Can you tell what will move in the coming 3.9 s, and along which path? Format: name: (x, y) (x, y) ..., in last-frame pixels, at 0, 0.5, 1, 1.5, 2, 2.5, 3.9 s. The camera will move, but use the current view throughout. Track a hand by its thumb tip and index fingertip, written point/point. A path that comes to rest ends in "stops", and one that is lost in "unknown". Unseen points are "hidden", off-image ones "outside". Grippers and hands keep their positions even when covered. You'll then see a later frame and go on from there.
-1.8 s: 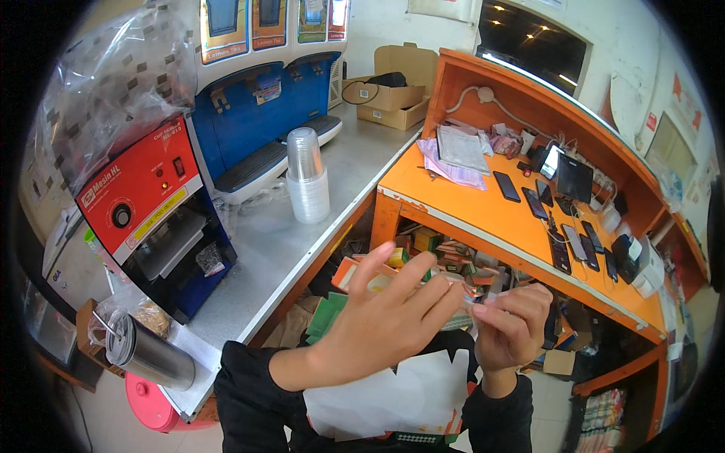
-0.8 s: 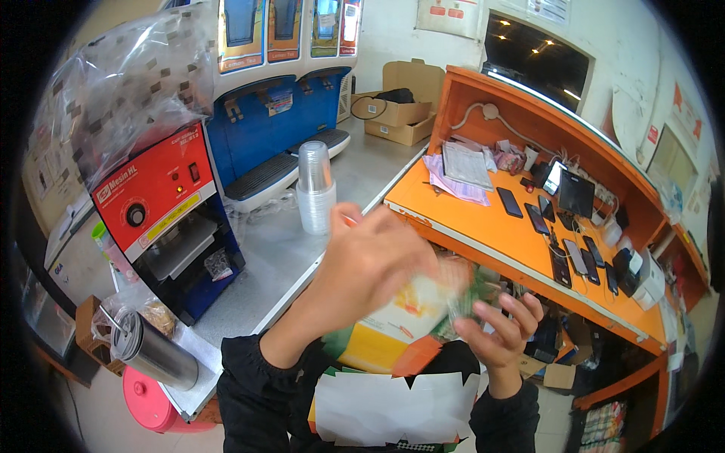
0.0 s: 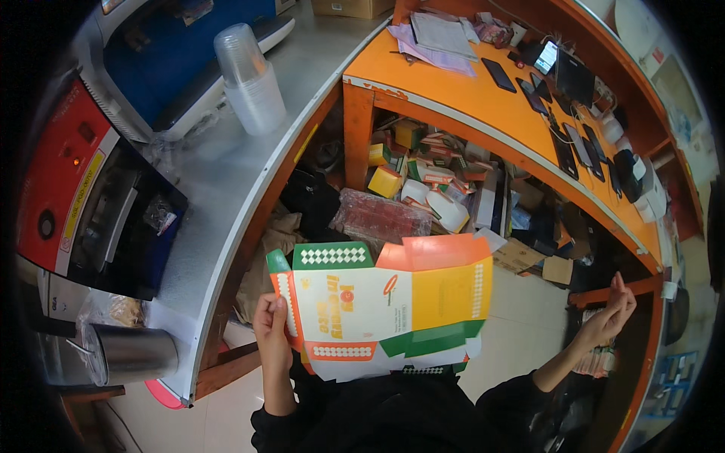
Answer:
printed white, yellow, green and orange food carton: (391, 304) (385, 297) (385, 292) (384, 298) (385, 308) (388, 315) (318, 290)
left hand: (276, 292)/(284, 295) (278, 296)/(285, 300) (282, 294)/(287, 296) (284, 293)/(287, 295) (287, 294)/(289, 295) (293, 295)/(292, 294) (313, 269)/(308, 276)
right hand: (624, 289)/(627, 269) (591, 290)/(592, 291) (587, 295)/(594, 292) (591, 296)/(594, 289) (587, 296)/(588, 295) (581, 291)/(584, 285) (362, 281)/(369, 290)

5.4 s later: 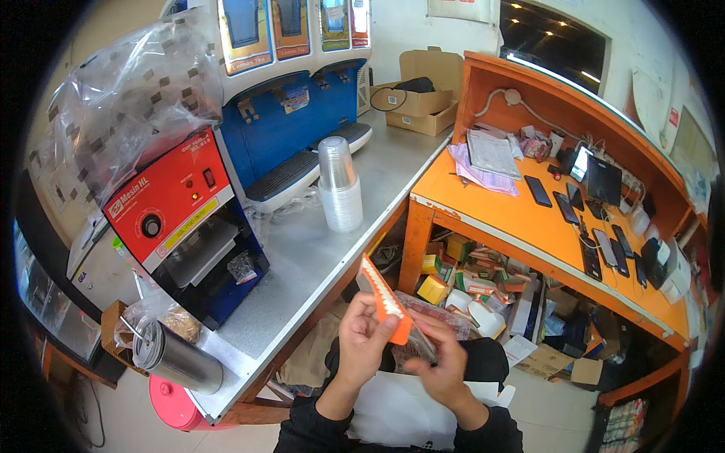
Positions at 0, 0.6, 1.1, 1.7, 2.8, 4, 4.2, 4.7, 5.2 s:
printed white, yellow, green and orange food carton: (403, 323) (413, 317) (396, 310) (456, 306) (419, 331) (403, 298) (393, 299) (379, 331) (382, 309)
left hand: (391, 313)/(386, 308) (423, 328)/(422, 321) (412, 322)/(410, 315) (423, 337)/(413, 314) (390, 330)/(404, 325) (397, 333)/(396, 311) (404, 337)/(395, 318) (418, 354)/(414, 343) (402, 332)/(407, 335)
right hand: (409, 350)/(416, 326) (439, 328)/(447, 328) (407, 337)/(420, 310) (490, 295)/(485, 289) (470, 349)/(474, 350) (421, 369)/(437, 343) (423, 362)/(436, 346) (429, 351)/(438, 345) (419, 365)/(417, 340)

